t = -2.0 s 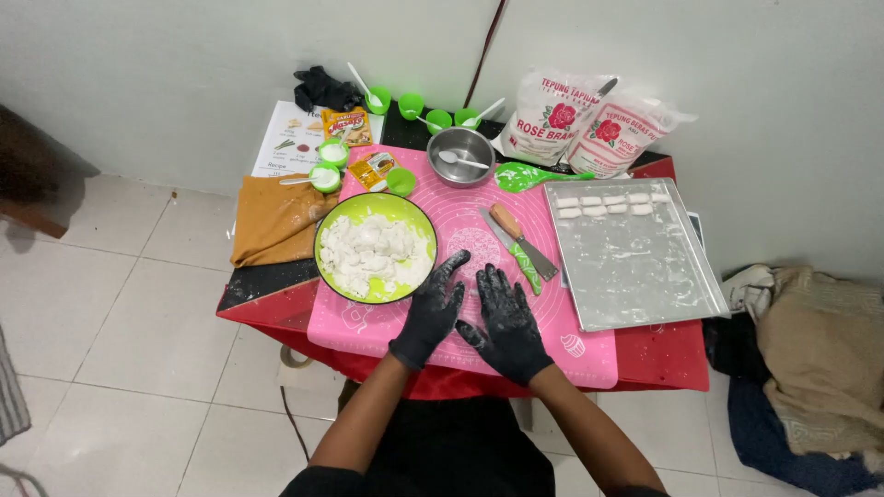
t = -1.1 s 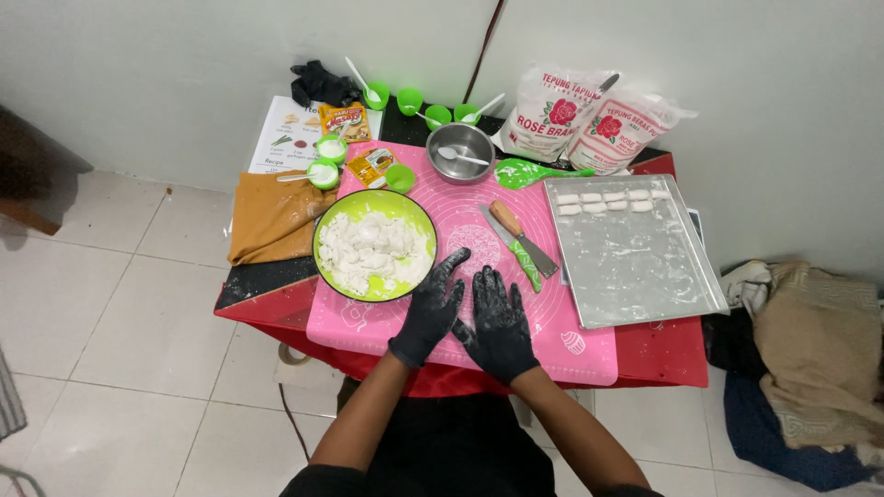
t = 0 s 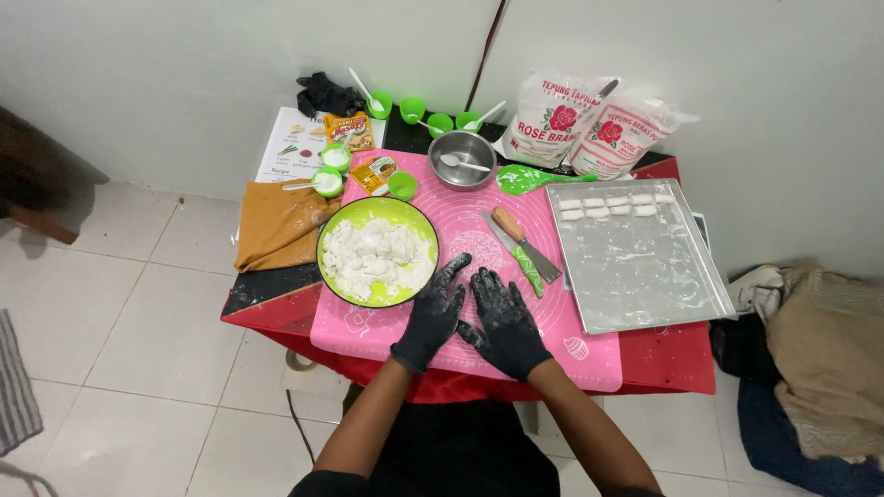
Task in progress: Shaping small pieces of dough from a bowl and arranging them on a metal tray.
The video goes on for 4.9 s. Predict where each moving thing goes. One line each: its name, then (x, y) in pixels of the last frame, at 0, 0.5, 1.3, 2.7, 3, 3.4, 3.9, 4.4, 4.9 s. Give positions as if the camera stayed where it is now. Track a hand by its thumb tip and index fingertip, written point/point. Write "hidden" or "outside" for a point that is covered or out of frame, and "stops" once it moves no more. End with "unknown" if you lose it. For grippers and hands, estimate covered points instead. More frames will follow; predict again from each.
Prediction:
wooden-handled metal scraper: (524, 243) (518, 237) (531, 228) (491, 282) (491, 282) (490, 282) (488, 284) (514, 281) (516, 281)
right hand: (461, 328)/(473, 283) (525, 270)/(523, 245) (521, 235)/(526, 220) (484, 289)/(487, 277) (483, 289)/(485, 275) (481, 289)/(483, 275) (477, 291)/(478, 280) (509, 286)/(510, 275) (507, 286)/(508, 275)

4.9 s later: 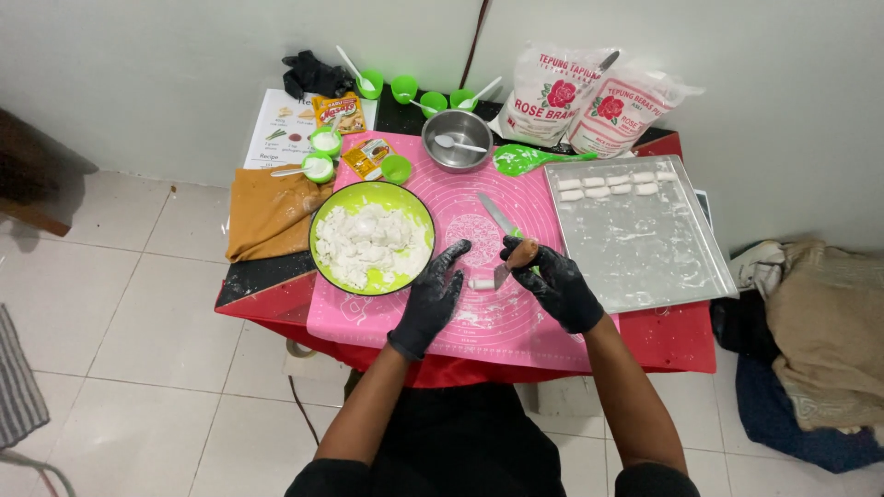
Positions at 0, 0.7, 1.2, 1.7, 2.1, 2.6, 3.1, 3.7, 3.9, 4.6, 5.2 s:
wooden-handled metal scraper: (512, 262) (513, 262) (521, 217) (526, 229) stops
left hand: (461, 271)/(468, 244) (465, 270)/(470, 245) (480, 296)/(475, 268) (476, 289)/(478, 276) (472, 281)/(481, 263) (492, 282)/(491, 271) (503, 247)/(498, 237) (431, 248)/(432, 236) (398, 242)/(400, 231) (393, 241)/(405, 212) (458, 279)/(481, 260)
right hand: (504, 268)/(504, 256) (503, 266)/(505, 254) (511, 224)/(522, 202) (499, 297)/(496, 272) (495, 293)/(495, 281) (509, 273)/(510, 261) (503, 254)/(503, 243) (482, 295)/(474, 269) stops

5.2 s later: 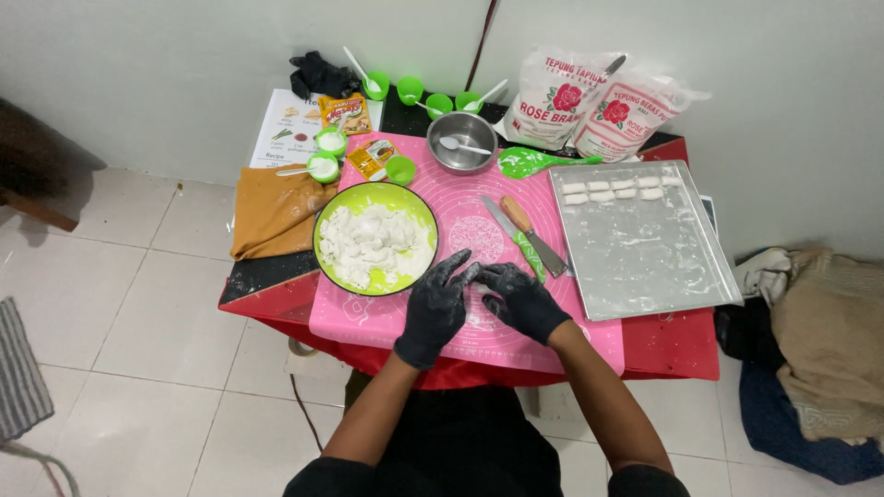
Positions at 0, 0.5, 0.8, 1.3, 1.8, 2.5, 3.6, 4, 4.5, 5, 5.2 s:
small white dough log: (485, 289) (486, 293) (487, 292) (489, 294) (688, 202) (668, 188) (670, 182) (670, 182) (673, 189) (666, 194) (666, 194)
left hand: (460, 282)/(484, 263) (459, 281)/(484, 261) (461, 278)/(482, 262) (460, 277)/(480, 260) (473, 284)/(489, 270) (484, 274)/(494, 256) (484, 275)/(493, 257) (485, 276)/(494, 260) (485, 278)/(493, 261) (485, 276)/(493, 264) (488, 270)/(496, 258)
right hand: (482, 298)/(473, 275) (482, 300)/(473, 283) (483, 301)/(476, 283) (483, 302)/(478, 284) (678, 206)/(685, 191) (672, 196)/(664, 179) (691, 194)/(679, 170) (693, 194)/(679, 167) (699, 197)/(687, 173) (710, 199)/(696, 171) (662, 207)/(655, 184)

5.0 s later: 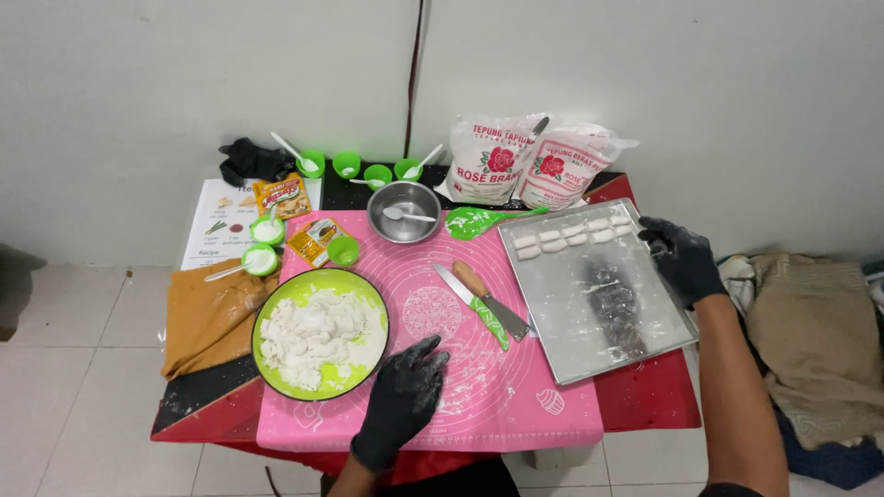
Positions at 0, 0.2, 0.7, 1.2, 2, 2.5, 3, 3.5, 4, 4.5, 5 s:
left hand: (440, 369)/(447, 354) (443, 362)/(450, 347) (421, 354)/(412, 320) (328, 347)/(333, 316) (325, 331)/(313, 310) (307, 346)/(312, 300) (320, 341)/(310, 309) (314, 336)/(303, 309) (318, 334)/(303, 302) (314, 320)/(302, 304) (313, 316)/(302, 305)
right hand: (661, 246)/(643, 219) (613, 267)/(602, 244) (443, 372)/(431, 344) (454, 404)/(440, 382) (456, 398)/(443, 377) (410, 387)/(399, 366) (346, 354)/(332, 320) (342, 344)/(323, 309) (339, 342)/(323, 313) (333, 330)/(320, 306) (329, 322)/(319, 299)

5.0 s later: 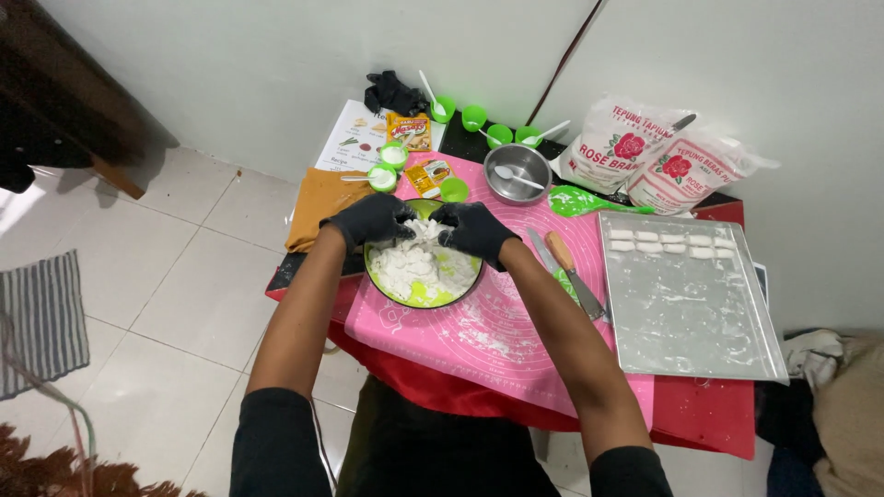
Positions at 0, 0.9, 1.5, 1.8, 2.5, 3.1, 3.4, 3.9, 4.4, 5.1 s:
left hand: (420, 233)/(410, 223) (401, 217)/(403, 201) (422, 281)/(426, 226) (420, 279)/(428, 227) (411, 281)/(431, 228) (410, 273)/(431, 227) (411, 250)/(416, 218) (416, 237)/(424, 219) stops
right hand: (438, 240)/(433, 219) (442, 235)/(431, 216) (427, 295)/(417, 255) (423, 284)/(421, 253) (427, 267)/(426, 251) (420, 263)/(417, 252) (421, 285)/(411, 254) (417, 293)/(407, 254) stops

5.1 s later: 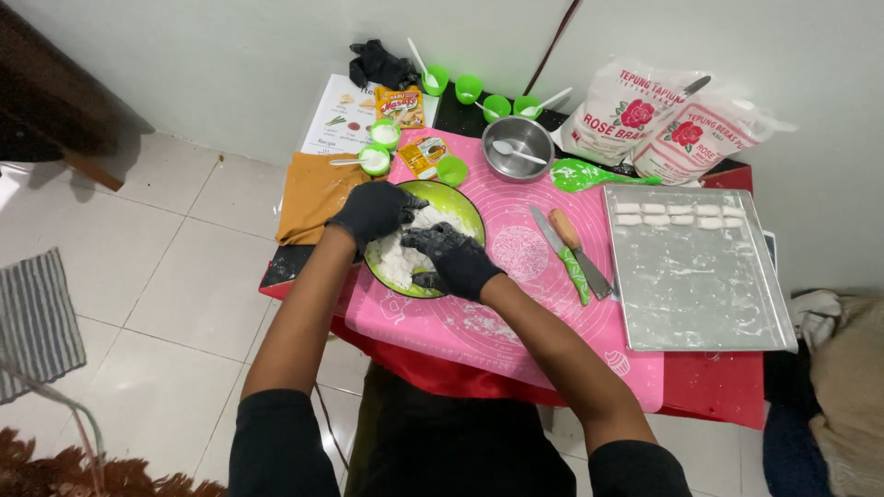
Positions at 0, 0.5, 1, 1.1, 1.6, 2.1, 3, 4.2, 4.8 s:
left hand: (410, 216)/(416, 204) (407, 213)/(408, 202) (409, 214)/(414, 203) (409, 216)/(415, 206) (409, 217)/(415, 206) (410, 218)/(417, 207) (408, 218)/(410, 208) (408, 239)/(410, 207) (403, 234)/(409, 207)
right hand: (415, 281)/(406, 241) (412, 281)/(408, 248) (410, 282)/(411, 253) (410, 284)/(410, 255) (409, 282)/(413, 257) (415, 279)/(416, 261) (426, 254)/(424, 238) (439, 255)/(432, 213) (438, 256)/(430, 216)

